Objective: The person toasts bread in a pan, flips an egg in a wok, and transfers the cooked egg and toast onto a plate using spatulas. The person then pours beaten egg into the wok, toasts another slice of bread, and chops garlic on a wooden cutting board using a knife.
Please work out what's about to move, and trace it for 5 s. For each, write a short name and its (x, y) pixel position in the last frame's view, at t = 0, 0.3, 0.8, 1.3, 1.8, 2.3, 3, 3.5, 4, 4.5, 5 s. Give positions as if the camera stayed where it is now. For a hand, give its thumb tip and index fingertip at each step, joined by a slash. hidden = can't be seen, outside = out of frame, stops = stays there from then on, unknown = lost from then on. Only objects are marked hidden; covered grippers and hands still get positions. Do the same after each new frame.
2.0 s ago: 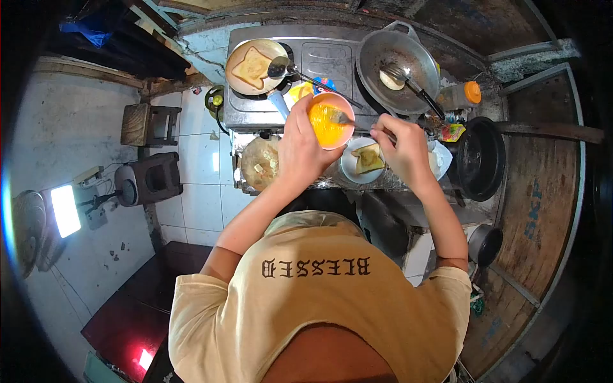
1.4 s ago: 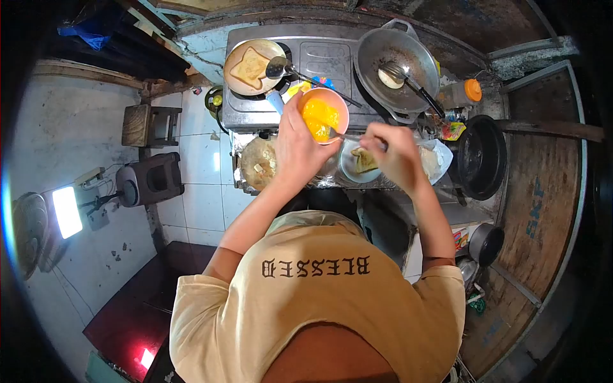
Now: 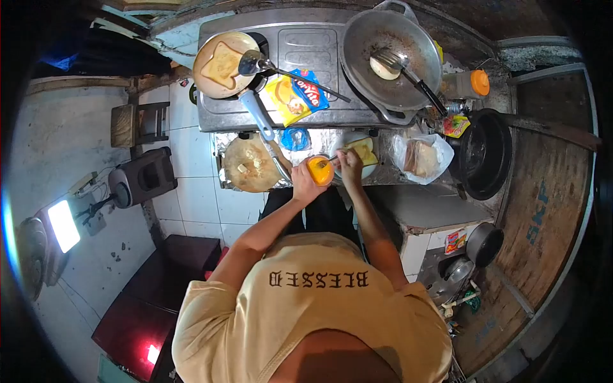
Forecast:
small pink bowl of beaten egg: (319, 171) (323, 148) (318, 145) (318, 145) (327, 150) (334, 145) (324, 142) (313, 166) (312, 155) stops
metal fork: (331, 160) (329, 152) (327, 139) (331, 144) (338, 156) (350, 152) (342, 155) (314, 153) (313, 141) stops
left hand: (326, 181)/(311, 157) (333, 154)/(313, 140) (322, 150)/(309, 146) (331, 155)/(312, 143) (333, 158)/(319, 136) (338, 157)/(326, 128) (334, 154)/(313, 128) (323, 172)/(299, 157) (321, 155)/(293, 149) (301, 181)/(279, 174) (262, 125)/(262, 120)
right hand: (338, 153)/(338, 155) (335, 129)/(336, 129) (329, 135)/(330, 134) (341, 143)/(343, 143) (353, 157)/(353, 156) (363, 158)/(362, 158) (358, 159)/(360, 158) (318, 142)/(317, 145) (312, 138)/(315, 133) (329, 96)/(331, 85) (325, 100)/(328, 95)

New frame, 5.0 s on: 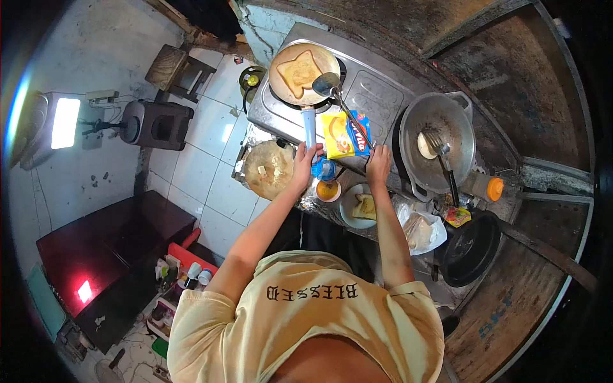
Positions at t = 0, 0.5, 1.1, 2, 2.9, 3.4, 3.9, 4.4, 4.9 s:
long metal spatula with round head: (343, 105) (312, 93) (315, 99) (348, 87) (339, 97) (336, 93) (330, 100) (341, 87) (345, 77)
slice of toast: (300, 73) (300, 73) (301, 73) (291, 80) (302, 75) (307, 58) (285, 83) (296, 76) (296, 76)
right hand: (371, 152)/(376, 149) (334, 122)/(330, 107) (332, 125)/(331, 125) (372, 98)/(373, 99) (359, 129)/(357, 118) (353, 135)/(355, 124) (344, 156)/(345, 135) (351, 131)/(354, 112) (361, 115)/(359, 105)

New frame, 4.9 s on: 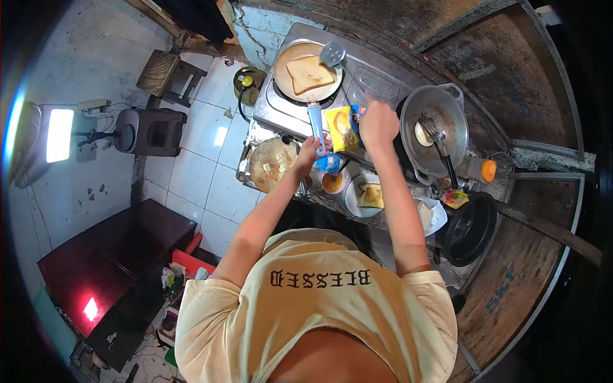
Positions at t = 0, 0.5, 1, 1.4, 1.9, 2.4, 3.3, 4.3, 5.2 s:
long metal spatula with round head: (348, 74) (350, 84) (332, 92) (349, 84) (329, 94) (331, 94) (332, 94) (332, 84) (330, 71)
slice of toast: (309, 74) (296, 76) (294, 75) (322, 59) (303, 75) (305, 74) (305, 74) (308, 74) (312, 78)
right hand: (372, 108)/(368, 100) (368, 96)/(368, 97) (368, 105)/(359, 97) (372, 127)/(370, 115) (357, 135)/(353, 119) (366, 116)/(358, 107) (363, 117)/(357, 110) (347, 87)/(349, 84) (358, 92)/(361, 86)

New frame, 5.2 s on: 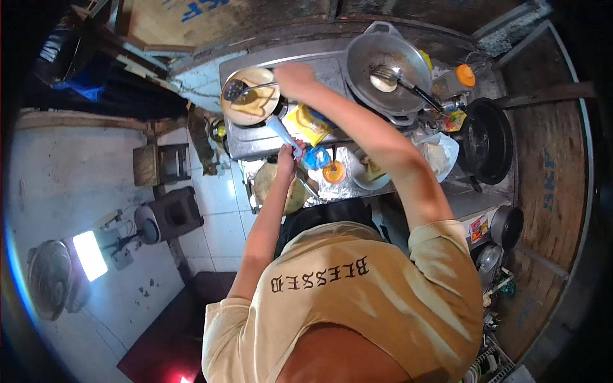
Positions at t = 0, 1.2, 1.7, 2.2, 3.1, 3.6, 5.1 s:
long metal spatula with round head: (256, 86) (273, 99) (273, 97) (265, 101) (269, 106) stops
black slotted spatula tongs: (407, 85) (407, 85) (407, 85) (407, 85) (408, 87) (414, 83) (425, 70)
left hand: (287, 143)/(294, 138) (288, 138)/(294, 137) (287, 138)/(293, 138) (285, 138)/(292, 137) (278, 176)/(289, 172) (296, 183)/(306, 180) (291, 192)/(302, 188)
right hand: (281, 87)/(282, 82) (306, 107)/(302, 105) (305, 109)/(297, 103) (296, 124)/(290, 112) (434, 115)/(442, 106) (434, 99)/(437, 91) (447, 74)/(450, 81)

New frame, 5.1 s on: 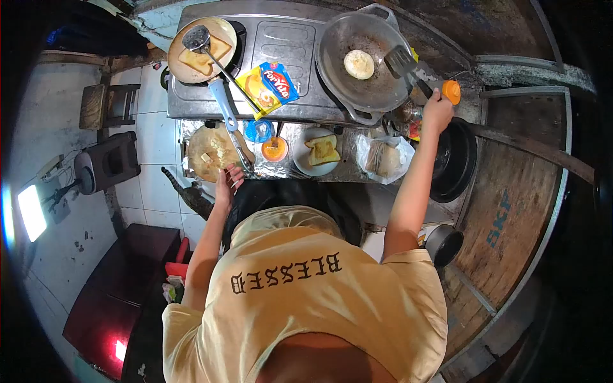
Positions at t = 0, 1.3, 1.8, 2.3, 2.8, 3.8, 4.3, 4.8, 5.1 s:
black slotted spatula tongs: (412, 75) (386, 105) (393, 105) (401, 89) (383, 100) (375, 89) (389, 71) (380, 85) (383, 95)
left hand: (221, 168)/(234, 164) (221, 166)/(235, 163) (220, 165)/(234, 162) (216, 144)/(228, 143) (219, 134)/(230, 131) (214, 156)/(227, 150) (216, 157)/(230, 153) (219, 156)/(233, 153) (223, 154)/(237, 151)
right hand: (436, 89)/(436, 97) (412, 115)/(406, 115) (419, 116)/(418, 115) (421, 111)/(421, 106) (412, 116)/(406, 112) (412, 110)/(416, 119) (416, 87)/(408, 84) (408, 95)/(400, 93) (412, 105)/(404, 105)

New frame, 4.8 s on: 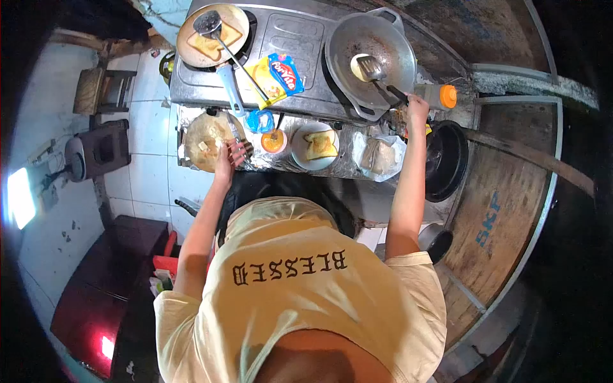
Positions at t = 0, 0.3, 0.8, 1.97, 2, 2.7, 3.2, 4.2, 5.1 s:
long metal spatula with round head: (232, 55) (232, 55) (232, 55) (232, 55) (232, 55) (232, 55) (219, 50) (234, 36) (237, 20)
black slotted spatula tongs: (384, 84) (387, 93) (403, 102) (398, 74) (397, 73) (386, 85) stops
left hand: (222, 143)/(235, 140) (227, 140)/(240, 139) (228, 138)/(240, 137) (229, 114)/(236, 113) (229, 113)/(235, 113) (232, 89)/(239, 90) (226, 87)/(231, 94) stops
right hand: (411, 95)/(404, 92) (414, 105)/(407, 104) (427, 120)/(422, 116) (415, 101)/(418, 92) (413, 102)/(416, 93) (305, 95)/(319, 76) (252, 73)/(244, 62) (263, 52)/(255, 47) (266, 38)/(269, 37)

